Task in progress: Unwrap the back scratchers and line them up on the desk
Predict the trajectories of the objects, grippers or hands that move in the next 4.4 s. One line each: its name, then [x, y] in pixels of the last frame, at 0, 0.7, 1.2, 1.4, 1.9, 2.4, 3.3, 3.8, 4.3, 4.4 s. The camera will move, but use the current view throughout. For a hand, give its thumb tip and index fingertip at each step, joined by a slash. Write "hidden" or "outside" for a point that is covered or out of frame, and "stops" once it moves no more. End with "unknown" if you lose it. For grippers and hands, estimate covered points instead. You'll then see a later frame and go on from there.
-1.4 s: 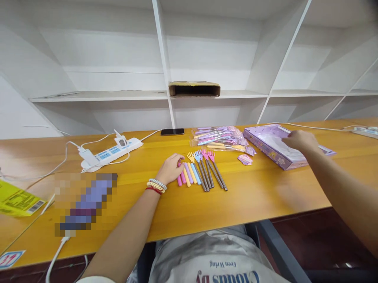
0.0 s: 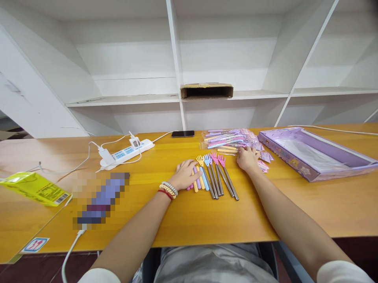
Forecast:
clear plastic wrapper with pink label: hidden hidden hidden hidden hidden hidden hidden [227, 138] [225, 151] [222, 152]
pink telescopic back scratcher: hidden hidden hidden hidden hidden hidden hidden [227, 138] [224, 152] [220, 156]
pink handle grip: hidden hidden hidden hidden hidden hidden hidden hidden [211, 157] [209, 165]
left hand: [201, 172]/[200, 164] [201, 171]/[199, 166] [200, 171]/[199, 168] [200, 171]/[199, 169] [200, 172]/[199, 169] [200, 173]/[199, 169] [201, 173]/[199, 170] [201, 174]/[199, 170] [190, 156]/[197, 159] [188, 154]/[200, 159]
right hand: [241, 154]/[239, 151] [237, 153]/[235, 151] [230, 145]/[227, 144] [227, 144]/[226, 144] [228, 141]/[229, 142] [240, 139]/[237, 137] [232, 147]/[235, 143] [230, 139]/[235, 139] [225, 151]/[225, 154] [219, 160]/[220, 162]

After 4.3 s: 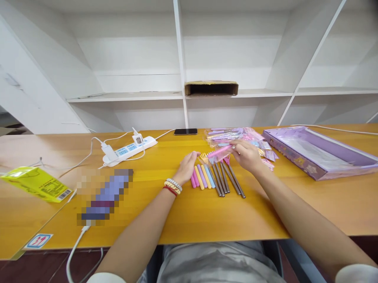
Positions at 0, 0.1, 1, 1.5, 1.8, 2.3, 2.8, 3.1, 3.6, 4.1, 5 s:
clear plastic wrapper with pink label: [230, 148] [229, 148] [183, 143] stops
pink telescopic back scratcher: [229, 149] [226, 152] [187, 147] [189, 149] [188, 150] [191, 151] [190, 150] [190, 150] [194, 152] [197, 152] [220, 143]
pink handle grip: [216, 154] [214, 162] [200, 158] [203, 158] [205, 158] [206, 159] [206, 159] [207, 160] [210, 156] [215, 158] [236, 144]
left hand: [195, 152]/[202, 156] [194, 150]/[205, 156] [199, 152]/[193, 151] [201, 152]/[193, 151] [205, 155]/[198, 154] [206, 155]/[197, 154] [206, 156]/[198, 155] [207, 157]/[200, 156] [197, 149]/[195, 152] [193, 148]/[190, 150] [177, 142]/[180, 144]
right hand: [231, 148]/[230, 151] [225, 157]/[226, 159] [218, 167]/[216, 164] [217, 166]/[215, 162] [217, 166]/[215, 161] [219, 164]/[214, 161] [218, 167]/[214, 163] [217, 168]/[215, 163] [221, 161]/[219, 160] [220, 163]/[219, 159] [244, 142]/[242, 145]

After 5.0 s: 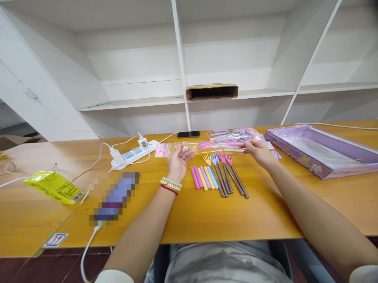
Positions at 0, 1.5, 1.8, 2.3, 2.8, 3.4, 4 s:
clear plastic wrapper with pink label: [186, 148] [191, 168] [185, 148] [188, 150] [184, 160] stops
pink telescopic back scratcher: [222, 145] [245, 141] [243, 144] [239, 145] [240, 149] [233, 155] [220, 151]
pink handle grip: [237, 145] [251, 157] [249, 160] [246, 160] [242, 167] [215, 160] [204, 155]
left hand: [180, 145]/[183, 147] [180, 152]/[180, 152] [176, 146]/[174, 149] [182, 154]/[183, 157] [204, 162]/[204, 162] [209, 163]/[211, 161] [196, 154]/[196, 161]
right hand: [245, 143]/[243, 146] [244, 141]/[241, 147] [241, 144]/[239, 150] [237, 148]/[238, 154] [235, 147]/[237, 154] [233, 148]/[227, 154] [237, 142]/[231, 150]

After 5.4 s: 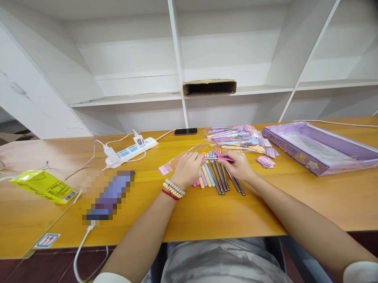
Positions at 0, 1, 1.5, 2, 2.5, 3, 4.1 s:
pink telescopic back scratcher: [211, 159] [214, 154] [224, 143] [226, 142] [220, 143] [219, 144] [209, 156]
left hand: [205, 161]/[203, 160] [200, 160]/[196, 162] [174, 148]/[170, 159] [162, 146]/[160, 155] [149, 150]/[150, 155] [148, 149]/[149, 154] [207, 159]/[202, 160]
right hand: [219, 161]/[218, 159] [230, 152]/[229, 153] [279, 125]/[282, 135] [302, 124]/[301, 133] [297, 126]/[299, 132] [288, 129]/[294, 126] [221, 152]/[219, 152]

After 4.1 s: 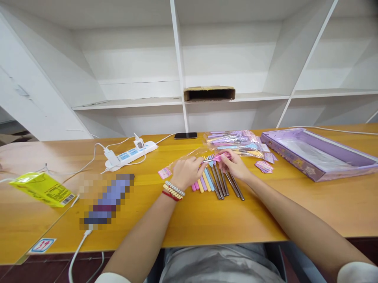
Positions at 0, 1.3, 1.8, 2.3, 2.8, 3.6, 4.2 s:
pink telescopic back scratcher: [209, 160] [210, 150] [212, 156] [211, 161] [212, 149] [213, 151] [209, 150]
pink handle grip: hidden [153, 157] [187, 158] [203, 161] [181, 153] [148, 158] [157, 157]
left hand: [207, 164]/[202, 165] [139, 152]/[140, 160] [178, 150]/[175, 162] [198, 158]/[191, 166] [173, 148]/[171, 160] [136, 151]/[139, 161] [146, 151]/[149, 159]
right hand: [221, 157]/[219, 157] [276, 142]/[275, 143] [238, 151]/[240, 157] [223, 160]/[226, 165] [249, 139]/[249, 142] [288, 142]/[283, 145] [260, 141]/[261, 147]

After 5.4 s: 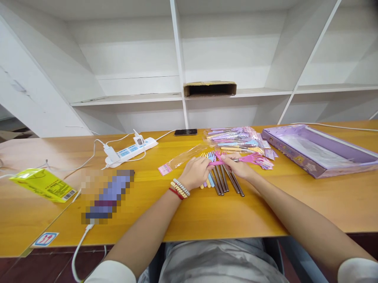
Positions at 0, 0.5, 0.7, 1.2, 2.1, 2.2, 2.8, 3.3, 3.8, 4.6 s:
pink telescopic back scratcher: [233, 160] [227, 172] [222, 179] [225, 173] [228, 157] [225, 156] [225, 157] [228, 152] [246, 161] [238, 175]
pink handle grip: [215, 164] [206, 168] [202, 170] [187, 162] [204, 162] [202, 161] [202, 159] [211, 164] [207, 160] [203, 158]
left hand: [214, 166]/[211, 168] [207, 169]/[200, 173] [203, 170]/[197, 174] [185, 161]/[180, 167] [207, 166]/[203, 171] [205, 164]/[200, 169] [202, 164]/[200, 168] [209, 167]/[208, 167] [208, 163]/[204, 164] [202, 161]/[204, 158]
right hand: [221, 157]/[229, 168] [213, 170]/[227, 177] [211, 174]/[222, 181] [222, 173]/[235, 178] [238, 145]/[234, 159] [253, 138]/[238, 150] [245, 141]/[242, 152] [232, 145]/[233, 145] [236, 148]/[240, 151] [232, 167]/[235, 169]

